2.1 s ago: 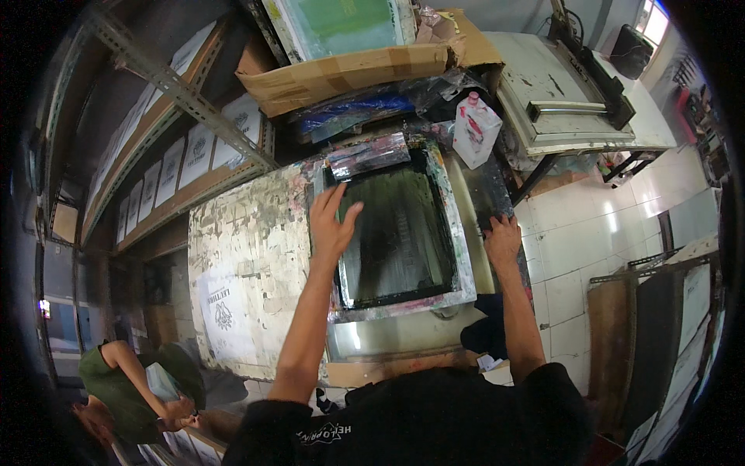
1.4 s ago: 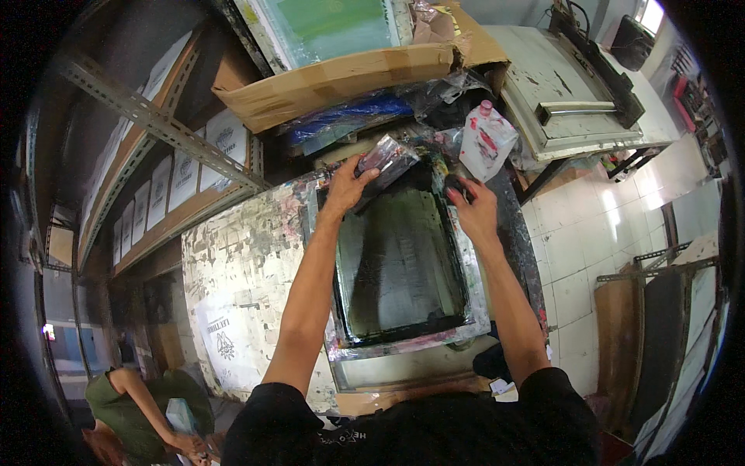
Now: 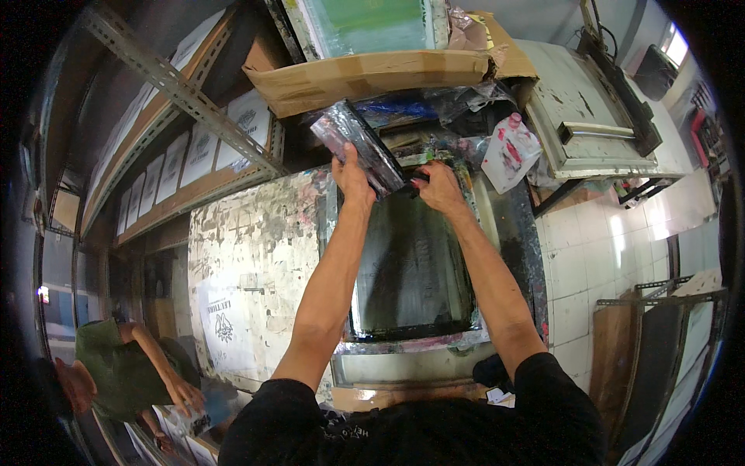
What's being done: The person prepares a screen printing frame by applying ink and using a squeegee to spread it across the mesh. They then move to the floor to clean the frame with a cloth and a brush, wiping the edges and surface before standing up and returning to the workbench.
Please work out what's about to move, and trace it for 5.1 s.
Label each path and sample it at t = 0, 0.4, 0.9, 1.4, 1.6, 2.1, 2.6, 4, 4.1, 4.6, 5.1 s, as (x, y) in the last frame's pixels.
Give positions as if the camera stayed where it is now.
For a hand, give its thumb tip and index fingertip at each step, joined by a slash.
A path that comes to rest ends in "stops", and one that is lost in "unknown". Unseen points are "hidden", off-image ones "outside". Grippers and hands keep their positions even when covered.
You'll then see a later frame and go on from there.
ink-stained squeegee: (359, 148) (316, 229) (317, 393) (349, 459) outside (365, 462) (392, 432) (392, 423) (392, 423) (387, 423) (372, 430)
black ink-soaked rag: (417, 178) (432, 189) (446, 186) (459, 232) (435, 297) (349, 417) (348, 367) (344, 344) hidden hidden hidden
small navy cloth scrap: hidden hidden hidden (313, 363) (313, 363) (313, 363) (313, 363) (313, 363) (313, 363) (320, 363) (345, 389)
left hand: (348, 143)/(350, 141) (296, 230)/(305, 217) (306, 391)/(314, 376) (344, 462)/(345, 449) outside/(351, 464) (364, 465)/(365, 455) (391, 437)/(390, 432) (387, 426)/(391, 420) (387, 426)/(390, 420) (383, 425)/(385, 420) (370, 434)/(372, 429)
right hand: (417, 183)/(419, 171) (435, 195)/(435, 183) (451, 192)/(450, 178) (454, 229)/(453, 219) (447, 292)/(439, 285) (360, 421)/(346, 410) (350, 367)/(347, 361) (343, 345)/(343, 343) (344, 349)/(345, 348) (326, 361)/(317, 361) (343, 385)/(340, 380)

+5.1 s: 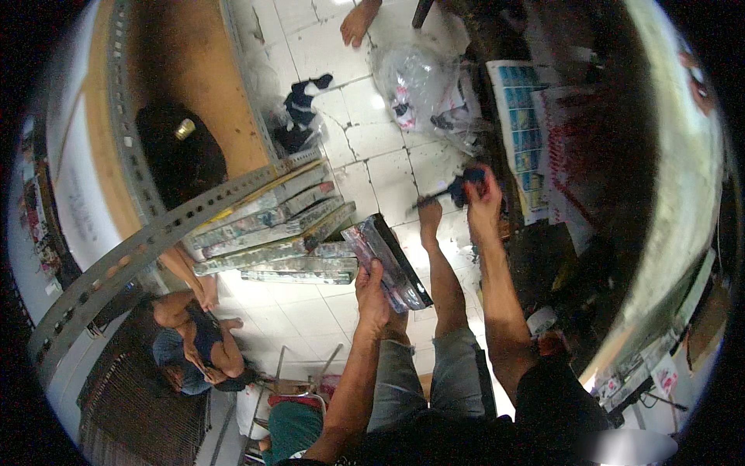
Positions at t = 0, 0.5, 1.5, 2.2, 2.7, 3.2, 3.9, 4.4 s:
ink-stained squeegee: (388, 263) (371, 313) (467, 436) (469, 421) (473, 378) (475, 397) (447, 349) (414, 290)
small navy cloth scrap: (462, 186) (593, 322) (558, 460) (618, 312) (551, 288) (628, 281) (513, 292) (511, 364)
left hand: (375, 261)/(380, 254) (346, 316)/(358, 292) (474, 455)/(475, 416) (480, 436)/(482, 399) (464, 384)/(463, 352) (471, 407)/(476, 371) (428, 352)/(424, 313) (381, 279)/(388, 248)
right hand: (469, 179)/(471, 168) (592, 318)/(593, 302) (555, 458)/(594, 443) (595, 352)/(607, 304) (519, 315)/(543, 282) (622, 294)/(626, 268) (503, 296)/(520, 284) (494, 382)/(525, 338)

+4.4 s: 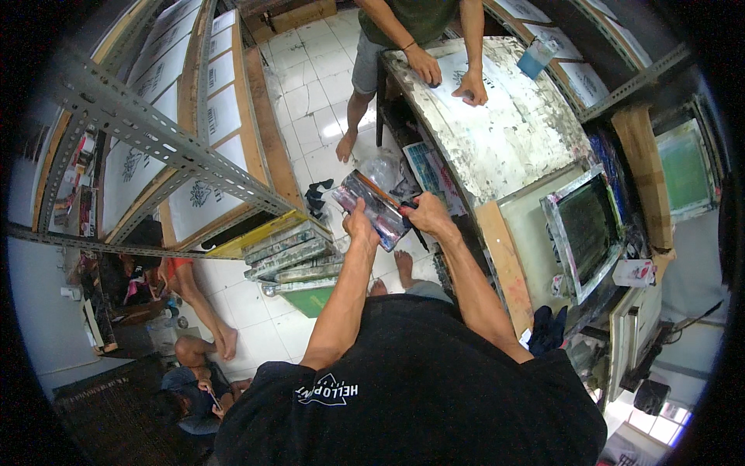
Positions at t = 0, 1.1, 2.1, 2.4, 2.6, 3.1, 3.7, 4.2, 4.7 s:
ink-stained squeegee: (372, 210) (383, 206) (400, 211) (398, 220) (396, 213) (374, 197) (397, 213) (398, 209) (381, 202)
small navy cloth scrap: (410, 211) (419, 186) (425, 158) (415, 182) (404, 195) (392, 235) (423, 153) (412, 189) (405, 235)
left hand: (359, 198)/(361, 195) (371, 194)/(383, 197) (400, 196)/(413, 207) (397, 197)/(408, 208) (390, 195)/(403, 204) (367, 184)/(376, 193) (399, 196)/(414, 206) (390, 189)/(407, 201) (372, 184)/(391, 186)
right hand: (402, 212)/(416, 208) (417, 181)/(415, 179) (433, 165)/(422, 150) (421, 186)/(411, 176) (404, 199)/(399, 191) (392, 235)/(385, 226) (432, 157)/(426, 140) (411, 196)/(407, 182) (412, 236)/(395, 228)

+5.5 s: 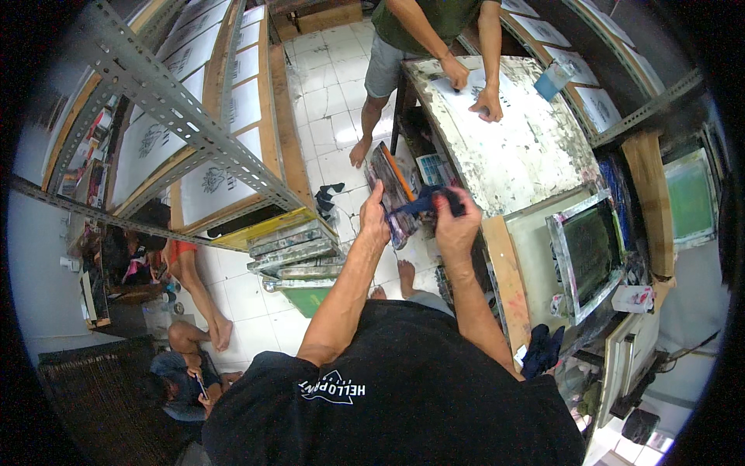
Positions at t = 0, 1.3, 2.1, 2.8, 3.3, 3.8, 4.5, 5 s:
ink-stained squeegee: (391, 195) (415, 205) (413, 204) (410, 200) (392, 197) (373, 191) (355, 188) (370, 195)
small navy cloth scrap: (432, 202) (465, 163) (448, 165) (441, 161) (417, 182) (413, 202) (419, 201) (415, 197)
left hand: (378, 180)/(396, 182) (412, 192)/(404, 191) (410, 191)/(400, 191) (410, 190)/(399, 188) (381, 183)/(377, 188) (360, 178)/(359, 184) (339, 176)/(339, 175) (354, 182)/(365, 179)
right hand: (434, 198)/(443, 190) (453, 155)/(455, 159) (446, 156)/(441, 158) (430, 154)/(429, 156) (406, 181)/(407, 185) (403, 201)/(404, 204) (414, 200)/(415, 203) (410, 193)/(411, 189)

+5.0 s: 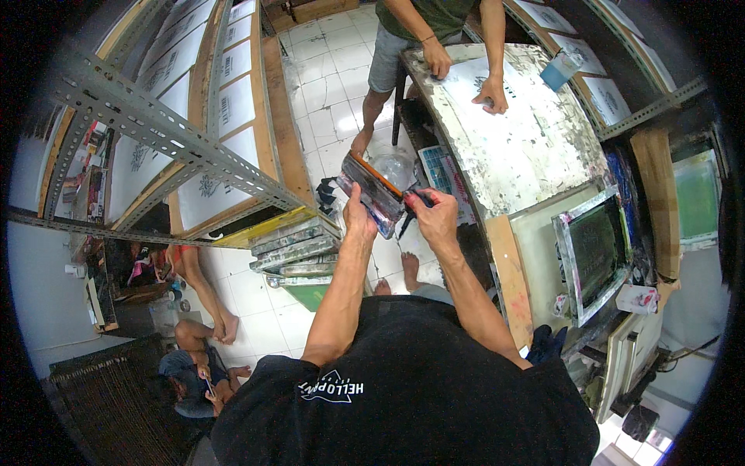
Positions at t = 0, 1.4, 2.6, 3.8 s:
ink-stained squeegee: (370, 195) (408, 209) (374, 218) (394, 301)
small navy cloth scrap: (417, 200) (442, 150) (404, 221) hidden
clear plastic bag of scraps: (395, 170) (395, 170) (395, 170) (408, 189)
left hand: (354, 182)/(365, 178) (401, 193)/(413, 202) (366, 208)/(362, 214) (389, 297)/(385, 299)
right hand: (411, 197)/(412, 192) (431, 146)/(437, 143) (395, 221)/(397, 225) (434, 193)/(432, 192)

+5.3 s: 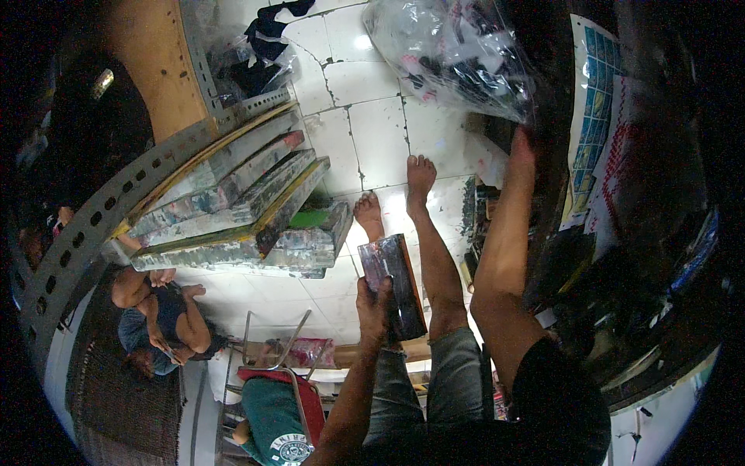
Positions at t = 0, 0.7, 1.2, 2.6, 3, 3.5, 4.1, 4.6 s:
ink-stained squeegee: (393, 288) (423, 263) (495, 253) hidden hidden hidden hidden hidden
clear plastic bag of scraps: (452, 56) (469, 83) (469, 83) (469, 83) (469, 83) (469, 83) hidden hidden
left hand: (388, 281)/(383, 281) (424, 262)/(410, 239) (387, 293)/(375, 275) (309, 293)/(297, 269) (303, 263)/(295, 248) (475, 303)/(458, 256) (660, 406)/(666, 393) (669, 359)/(668, 362)
right hand: (526, 99)/(531, 93) (432, 279)/(438, 250) (502, 240)/(506, 235) (469, 372)/(486, 350) (532, 420)/(549, 418) (574, 413)/(580, 414) (577, 393)/(592, 391) (580, 404)/(589, 389)

